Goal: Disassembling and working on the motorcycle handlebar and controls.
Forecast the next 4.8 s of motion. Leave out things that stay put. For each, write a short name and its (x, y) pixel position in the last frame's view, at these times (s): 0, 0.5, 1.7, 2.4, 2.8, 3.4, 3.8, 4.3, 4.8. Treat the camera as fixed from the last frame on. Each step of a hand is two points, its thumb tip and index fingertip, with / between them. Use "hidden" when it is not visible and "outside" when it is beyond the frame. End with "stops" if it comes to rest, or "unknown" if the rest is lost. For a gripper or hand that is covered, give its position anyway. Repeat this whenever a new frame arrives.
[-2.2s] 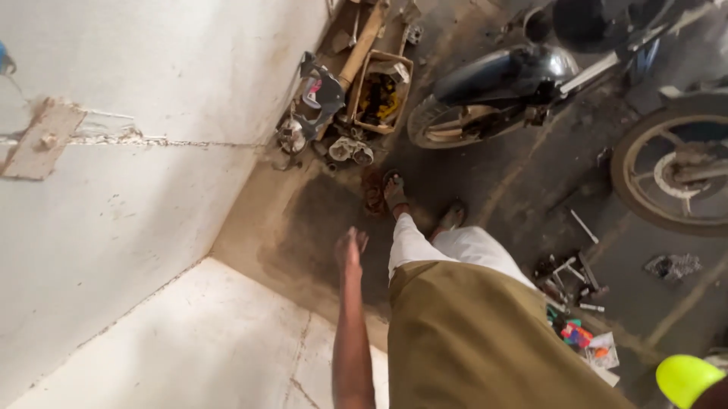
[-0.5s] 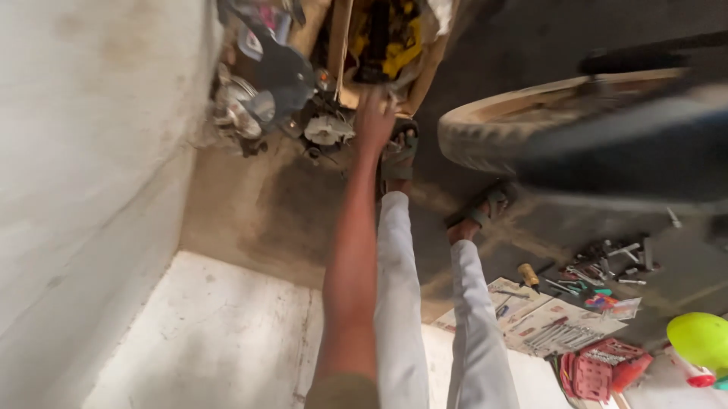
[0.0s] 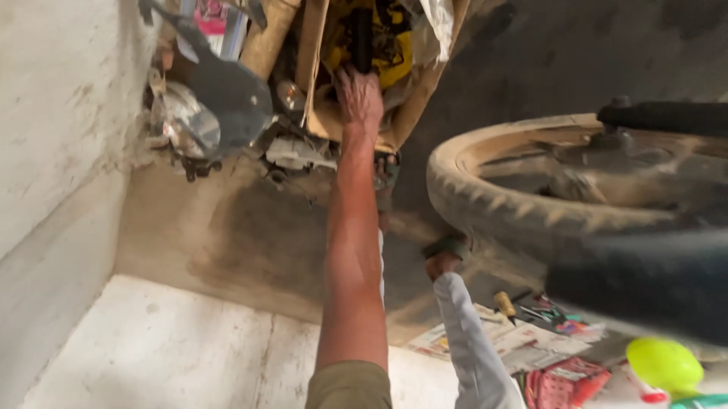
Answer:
black studded rubber handlebar grip: (362, 43) (331, 275) hidden hidden hidden hidden hidden hidden hidden
left hand: (373, 89)/(371, 70) (344, 271)/(340, 241) unknown

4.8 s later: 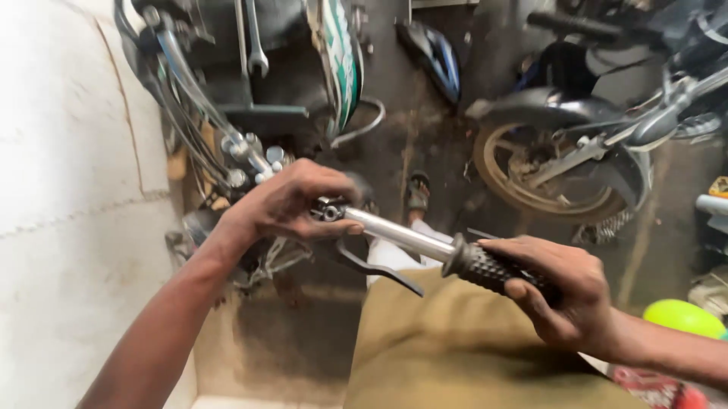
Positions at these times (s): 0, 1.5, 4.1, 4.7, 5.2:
black studded rubber handlebar grip: (503, 273) (529, 294) (510, 261) hidden hidden
chrome motorcycle handlebar with black lever: (257, 159) (252, 164) (252, 209) (274, 220) (274, 220)
left hand: (355, 231)/(349, 210) (351, 207)/(333, 193) (263, 282)/(260, 275) (289, 346)/(291, 342) (306, 349)/(305, 346)
right hand: (512, 277)/(497, 234) (637, 351)/(541, 262) (599, 269)/(553, 246) (469, 227)/(458, 230) unknown

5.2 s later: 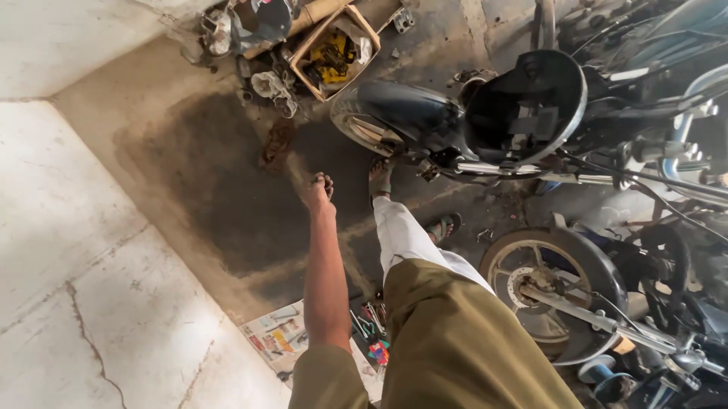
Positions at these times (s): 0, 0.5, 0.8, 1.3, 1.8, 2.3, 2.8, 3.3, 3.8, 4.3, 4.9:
chrome motorcycle handlebar with black lever: (686, 131) (686, 131) (686, 131) (686, 131) outside outside outside outside outside outside outside
left hand: (320, 175)/(319, 172) (315, 133)/(323, 138) (385, 185)/(386, 184) (543, 175)/(543, 175) outside outside outside outside outside outside outside

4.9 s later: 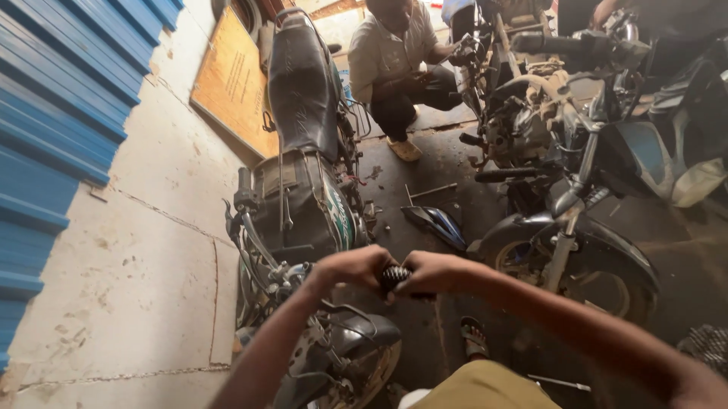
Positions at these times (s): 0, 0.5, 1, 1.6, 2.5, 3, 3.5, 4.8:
black studded rubber handlebar grip: (400, 279) (395, 277) (398, 292) (397, 289) (386, 281) (399, 279) (376, 269) (401, 283)
chrome motorcycle handlebar with black lever: (287, 273) (278, 271) (284, 289) (282, 281) (279, 270) (280, 265) (268, 261) (285, 264)
left hand: (390, 298)/(398, 283) (385, 276)/(384, 267) (387, 319)/(394, 302) (375, 288)/(394, 255) (359, 273)/(368, 254) (377, 254)/(375, 259) (346, 268)/(355, 258) (371, 256)/(376, 270)
right hand: (397, 298)/(407, 293) (415, 281)/(407, 266) (407, 318)/(410, 311) (417, 300)/(379, 267) (391, 305)/(381, 269) (401, 292)/(402, 277) (405, 282)/(403, 268) (420, 295)/(417, 275)

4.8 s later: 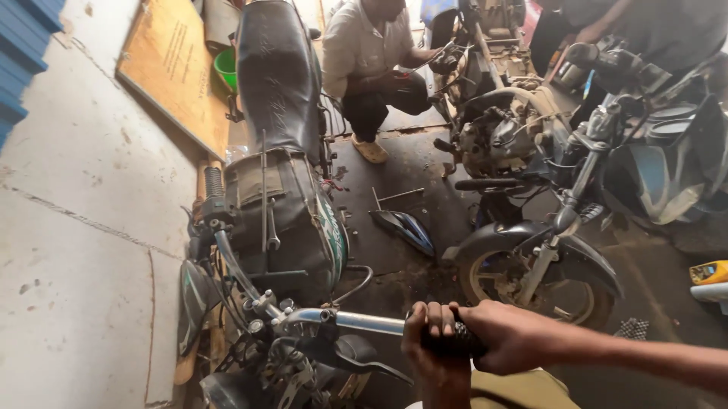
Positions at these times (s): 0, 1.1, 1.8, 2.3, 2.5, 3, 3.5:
black studded rubber handlebar grip: (448, 336) (434, 335) (435, 344) (448, 336) (435, 331) (455, 343) (438, 336)
chrome motorcycle handlebar with black lever: (276, 310) (265, 313) (255, 319) (258, 314) (250, 315) (258, 327) (251, 328)
left hand: (414, 306)/(421, 325) (407, 306)/(406, 311) (406, 338)/(410, 346) (413, 311)/(421, 320) (396, 342)/(403, 304) (413, 323)/(411, 318) (392, 309)/(389, 314)
right hand: (475, 351)/(464, 323) (457, 352)/(446, 336) (465, 352)/(458, 318) (479, 376)/(472, 354) (474, 353)/(464, 317) (493, 368)/(489, 343) (480, 366)/(478, 357)

